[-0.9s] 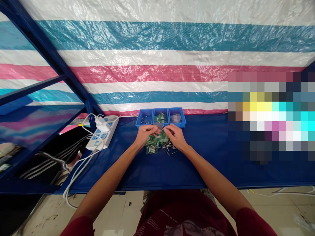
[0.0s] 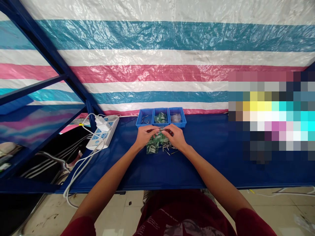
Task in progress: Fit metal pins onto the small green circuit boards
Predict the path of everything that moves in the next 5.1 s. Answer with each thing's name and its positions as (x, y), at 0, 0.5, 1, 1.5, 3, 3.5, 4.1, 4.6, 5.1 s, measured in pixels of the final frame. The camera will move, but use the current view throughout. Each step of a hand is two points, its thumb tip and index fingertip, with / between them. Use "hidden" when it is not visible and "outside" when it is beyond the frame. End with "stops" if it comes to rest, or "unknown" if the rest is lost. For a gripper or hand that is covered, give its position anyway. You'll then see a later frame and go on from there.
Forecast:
small clear plastic bag: (160, 130) (162, 129) (162, 130) (162, 129) (173, 117) (176, 118) (176, 118) (176, 118) hidden
bagged green circuit board: hidden hidden hidden hidden hidden (164, 134) (165, 128) (162, 129) (162, 130)
left hand: (160, 129)/(160, 130) (161, 130)/(160, 130) (161, 132)/(160, 133) (162, 131)/(161, 131) (152, 123)/(154, 125) (161, 136)/(161, 133) (162, 132)/(162, 124) (161, 131)/(159, 134) (161, 130)/(162, 124)
right hand: (163, 131)/(162, 132) (164, 130)/(163, 134) (163, 131)/(162, 132) (163, 131)/(163, 133) (171, 121)/(171, 124) (167, 134)/(171, 137) (171, 125)/(170, 127) (165, 129)/(165, 129) (163, 129)/(168, 136)

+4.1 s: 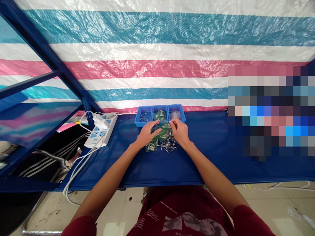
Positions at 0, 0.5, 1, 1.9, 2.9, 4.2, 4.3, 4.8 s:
bagged green circuit board: (163, 125) (161, 127) (161, 128) (160, 130) (160, 124) (160, 128) (160, 127) (161, 113)
left hand: (161, 130)/(161, 121) (160, 129)/(158, 131) (160, 128)/(161, 122) (160, 129)/(159, 130) (159, 128)/(156, 131) (159, 128)/(158, 129) (159, 128)/(157, 126) (158, 114)/(155, 110)
right hand: (170, 122)/(169, 125) (164, 127)/(164, 126) (161, 127)/(167, 134) (162, 129)/(161, 129) (163, 127)/(162, 128) (162, 129)/(162, 129) (161, 129)/(162, 131) (174, 120)/(172, 122)

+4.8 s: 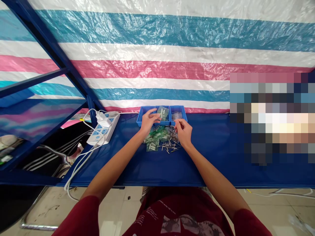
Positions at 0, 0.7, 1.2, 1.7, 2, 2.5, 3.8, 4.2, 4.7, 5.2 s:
pile of metal pins: (171, 142) (167, 142) (164, 139) (164, 139) (165, 139) (166, 139) (170, 140) stops
left hand: (160, 114)/(157, 111) (159, 151)/(161, 129) (161, 142)/(161, 127) (160, 139)/(161, 127) (160, 143)/(161, 128) (159, 141)/(159, 129) (158, 125)/(160, 125) (159, 126)/(160, 124) (159, 126)/(160, 127) (160, 127)/(161, 127)
right hand: (176, 121)/(174, 123) (165, 153)/(164, 131) (163, 142)/(163, 129) unknown

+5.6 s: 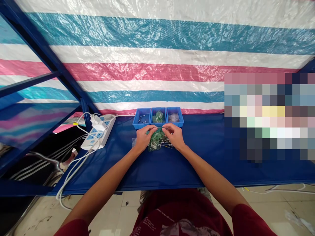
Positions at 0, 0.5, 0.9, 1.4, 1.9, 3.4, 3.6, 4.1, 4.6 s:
right hand: (163, 129)/(162, 128) (163, 127)/(162, 130) (167, 125)/(163, 128) (168, 124)/(163, 128) (167, 125)/(163, 128) (167, 126)/(163, 128) (167, 126)/(163, 128) (159, 132)/(159, 134) (164, 127)/(163, 133)

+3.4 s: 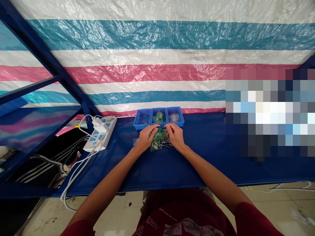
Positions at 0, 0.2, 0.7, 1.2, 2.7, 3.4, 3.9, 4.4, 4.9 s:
bagged green circuit board: hidden hidden (158, 133) (160, 132) (158, 126) stops
left hand: (157, 129)/(160, 127) (158, 128)/(160, 126) (157, 128)/(158, 125) (158, 128)/(157, 133) (154, 127)/(155, 127) (159, 129)/(155, 125) (158, 129)/(156, 133) (160, 131)/(158, 132) (158, 128)/(157, 123)
right hand: (168, 125)/(163, 128) (167, 126)/(164, 128) (160, 132)/(159, 134) (164, 127)/(163, 133) (164, 127)/(164, 122) (164, 129)/(161, 131) (164, 127)/(163, 129) (162, 129)/(163, 135) (164, 130)/(159, 126)

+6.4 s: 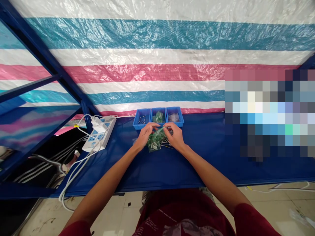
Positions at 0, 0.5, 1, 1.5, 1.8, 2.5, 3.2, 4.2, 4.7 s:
bagged green circuit board: (158, 133) (157, 126) (158, 128) (160, 130) (160, 127) (158, 117) stops
left hand: (154, 127)/(159, 128) (158, 130)/(155, 120) (158, 130)/(156, 130) (156, 127)/(156, 131) (158, 127)/(155, 130) (156, 125)/(158, 125) (154, 131)/(156, 131) (160, 133)/(157, 134) (158, 129)/(159, 127)
right hand: (164, 128)/(163, 129) (165, 129)/(160, 126) (161, 131)/(160, 127) (164, 128)/(162, 129) (168, 124)/(165, 127) (167, 126)/(165, 128) (159, 135)/(162, 139) (167, 126)/(164, 129) (165, 129)/(160, 129)

